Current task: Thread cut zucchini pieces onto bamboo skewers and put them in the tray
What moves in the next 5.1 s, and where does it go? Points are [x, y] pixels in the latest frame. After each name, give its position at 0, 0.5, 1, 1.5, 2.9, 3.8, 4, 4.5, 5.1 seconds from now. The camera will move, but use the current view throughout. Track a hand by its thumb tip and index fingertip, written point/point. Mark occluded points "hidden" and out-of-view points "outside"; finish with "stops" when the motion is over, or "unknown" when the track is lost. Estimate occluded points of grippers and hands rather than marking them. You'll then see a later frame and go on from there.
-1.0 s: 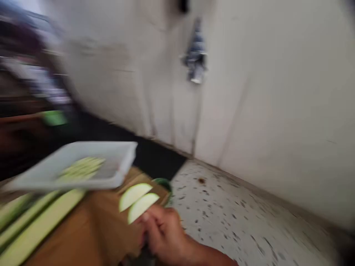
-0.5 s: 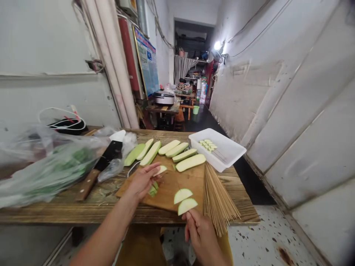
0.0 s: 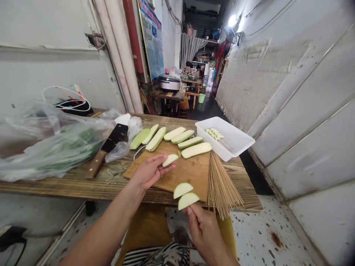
bamboo skewer with zucchini slices: [186, 196] [187, 196] [187, 197] [188, 198] [188, 195] [188, 196] [188, 196] [189, 195] [192, 188]
half-moon zucchini slice: [170, 160] [171, 160] [172, 161] [175, 163] [183, 163] [184, 166] [184, 166] [185, 167] [190, 172]
left hand: [167, 157]/[171, 155] [168, 157]/[173, 155] [170, 157]/[174, 155] [173, 159]/[177, 157] [181, 157]/[188, 157] [182, 160]/[188, 161] [181, 160]/[188, 161] [183, 161]/[189, 163] [183, 165]/[195, 166]
right hand: [190, 209]/[184, 218] [191, 211]/[186, 222] [191, 212]/[186, 221] [192, 212]/[185, 222] [188, 209]/[180, 216] [188, 208]/[181, 218] [188, 208]/[180, 217] [189, 207]/[181, 217] [193, 203]/[184, 211]

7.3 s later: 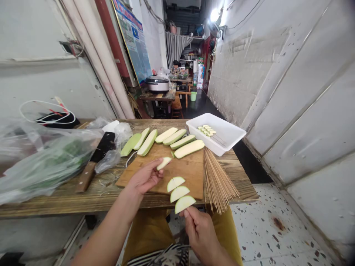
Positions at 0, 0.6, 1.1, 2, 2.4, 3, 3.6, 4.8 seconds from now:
bamboo skewer with zucchini slices: [182, 199] [181, 199] [182, 198] [183, 198] [183, 197] [183, 197] [194, 183] [211, 126]
half-moon zucchini slice: [176, 183] [175, 184] [176, 183] [178, 182] [178, 182] [179, 182] [190, 173] [208, 124]
half-moon zucchini slice: [164, 163] [167, 166] [169, 169] [174, 171] [175, 171] [177, 173] [187, 163] [205, 120]
left hand: [163, 161]/[166, 159] [166, 163]/[170, 162] [169, 166]/[173, 164] [174, 167]/[176, 167] [174, 168]/[178, 168] [176, 169]/[180, 169] [169, 162]/[179, 158] unknown
right hand: [186, 213]/[179, 220] [185, 211]/[179, 220] [185, 212]/[179, 220] [185, 210]/[179, 218] [185, 211]/[178, 219] [185, 210]/[179, 217] [199, 198]/[195, 207] [216, 129]/[217, 127]

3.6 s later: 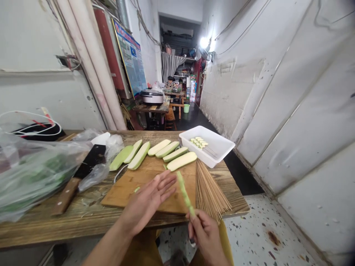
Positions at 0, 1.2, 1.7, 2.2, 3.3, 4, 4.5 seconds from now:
bamboo skewer with zucchini slices: [186, 197] [203, 138] stops
half-moon zucchini slice: [183, 187] [200, 136] hidden hidden hidden hidden hidden
half-moon zucchini slice: [180, 177] [197, 135] hidden hidden hidden hidden hidden
small green zucchini end piece: [137, 190] [137, 190] [137, 190] [137, 190] [141, 192] [146, 193] [150, 194]
single bamboo skewer: hidden hidden hidden hidden hidden [212, 187] [219, 180]
right hand: [191, 213]/[187, 223] [207, 142]/[209, 140] unknown

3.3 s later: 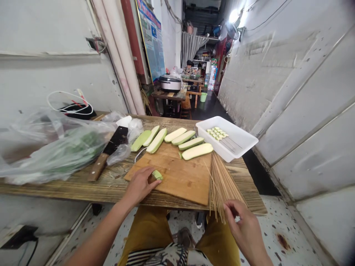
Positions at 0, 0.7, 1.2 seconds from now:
small green zucchini end piece: [157, 175] [162, 176] [166, 179]
single bamboo skewer: hidden [228, 182] [235, 176]
left hand: [159, 180]/[156, 169] [164, 179]/[164, 172] [166, 182]/[161, 181]
right hand: [225, 206]/[224, 210] [236, 200]/[234, 203] [245, 188]/[244, 193]

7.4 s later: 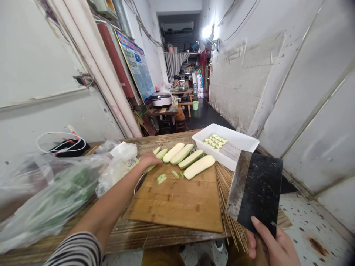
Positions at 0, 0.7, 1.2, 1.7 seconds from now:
cleaver with wooden handle: [255, 194] [245, 201] [212, 205] [203, 197]
long zucchini half: [157, 157] [154, 214] [162, 206] [166, 220]
left hand: [161, 162]/[156, 159] [157, 203]/[162, 217] [165, 203]/[164, 192] [182, 207]/[186, 197]
right hand: [250, 216]/[252, 247] [243, 224]/[246, 261] [230, 223]/[231, 227] [226, 218]/[219, 207]

